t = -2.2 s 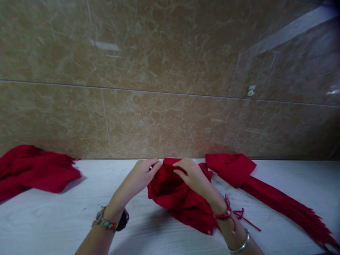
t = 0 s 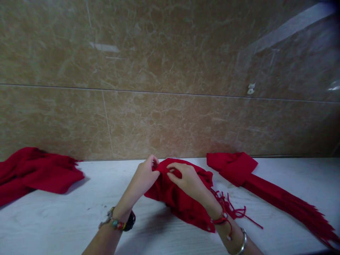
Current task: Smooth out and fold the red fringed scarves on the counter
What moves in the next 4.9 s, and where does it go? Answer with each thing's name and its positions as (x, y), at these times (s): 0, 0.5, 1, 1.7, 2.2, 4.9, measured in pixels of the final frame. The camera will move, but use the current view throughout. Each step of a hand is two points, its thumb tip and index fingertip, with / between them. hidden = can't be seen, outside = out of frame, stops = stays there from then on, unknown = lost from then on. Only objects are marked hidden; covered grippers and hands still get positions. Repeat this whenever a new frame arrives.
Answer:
red fringed scarf: (182, 196) (186, 193) (186, 188) (188, 191) (181, 190) (113, 193)
left hand: (156, 171)/(159, 167) (153, 169)/(158, 170) (140, 167)/(146, 166) (148, 165)/(152, 164) (140, 161)/(144, 160) (166, 171)/(168, 171)
right hand: (166, 176)/(164, 171) (185, 157)/(183, 158) (210, 150)/(209, 149) (193, 153)/(189, 156) (203, 153)/(202, 150) (182, 167)/(177, 166)

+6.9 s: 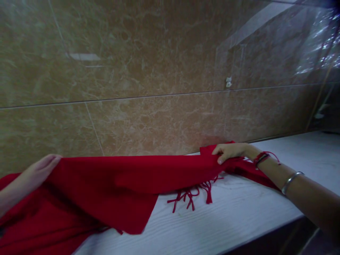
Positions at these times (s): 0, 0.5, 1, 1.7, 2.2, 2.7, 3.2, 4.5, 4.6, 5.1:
red fringed scarf: (112, 191) (118, 177) (138, 193) (151, 199) (147, 217) (147, 217) (157, 203) (152, 194) stops
right hand: (217, 164)/(216, 166) (242, 110)/(238, 113) (216, 126)/(217, 129) (192, 153)/(190, 148) (191, 173)/(189, 168) (190, 180)/(189, 171) (214, 183)/(209, 183) (226, 201)/(218, 196) (223, 199)/(217, 199) (233, 204)/(224, 199)

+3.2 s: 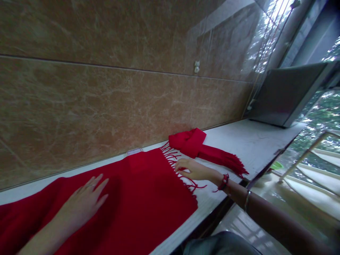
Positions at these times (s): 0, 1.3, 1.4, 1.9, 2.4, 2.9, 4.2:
red fringed scarf: (114, 212) (107, 203) stops
left hand: (106, 195)/(107, 181) (153, 203)/(158, 189) stops
right hand: (180, 174)/(175, 174) (190, 188)/(183, 186) (187, 187)/(182, 188) (195, 191)/(188, 188) (200, 182)/(196, 184) (210, 169)/(205, 170) (202, 198)/(192, 202)

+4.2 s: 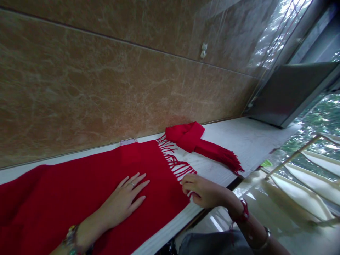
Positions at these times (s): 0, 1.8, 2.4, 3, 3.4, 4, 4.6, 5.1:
red fringed scarf: (90, 196) (79, 199) (82, 207) (69, 218) outside outside (32, 242) (7, 223)
right hand: (195, 194)/(185, 198) (156, 154)/(157, 144) (145, 144)/(144, 139) (155, 141)/(153, 138) (174, 156)/(173, 159) (167, 172)/(165, 172) (160, 157)/(159, 154) (151, 169)/(147, 165)

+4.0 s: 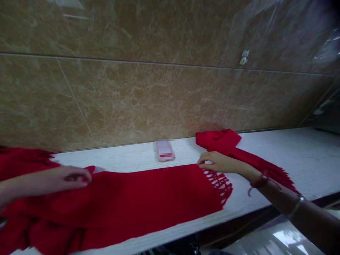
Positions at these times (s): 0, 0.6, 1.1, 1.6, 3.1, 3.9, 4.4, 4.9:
red fringed scarf: (112, 207) (115, 191) (107, 176) (98, 182) (95, 181) (101, 183) (100, 182) (103, 179)
right hand: (200, 169)/(198, 170) (191, 157)/(190, 154) (183, 165)/(179, 162) unknown

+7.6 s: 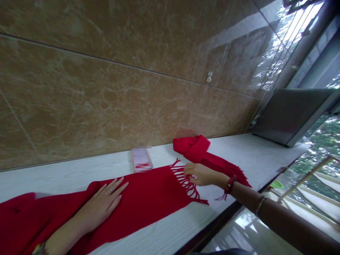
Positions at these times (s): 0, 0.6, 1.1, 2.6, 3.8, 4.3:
red fringed scarf: (88, 212) (92, 216) (92, 217) (95, 215) (84, 213) (82, 212)
right hand: (191, 178)/(188, 181) (192, 185)/(191, 191) (197, 183)/(196, 187) (211, 186)/(210, 191) (187, 166)/(186, 168) (179, 164)/(173, 163)

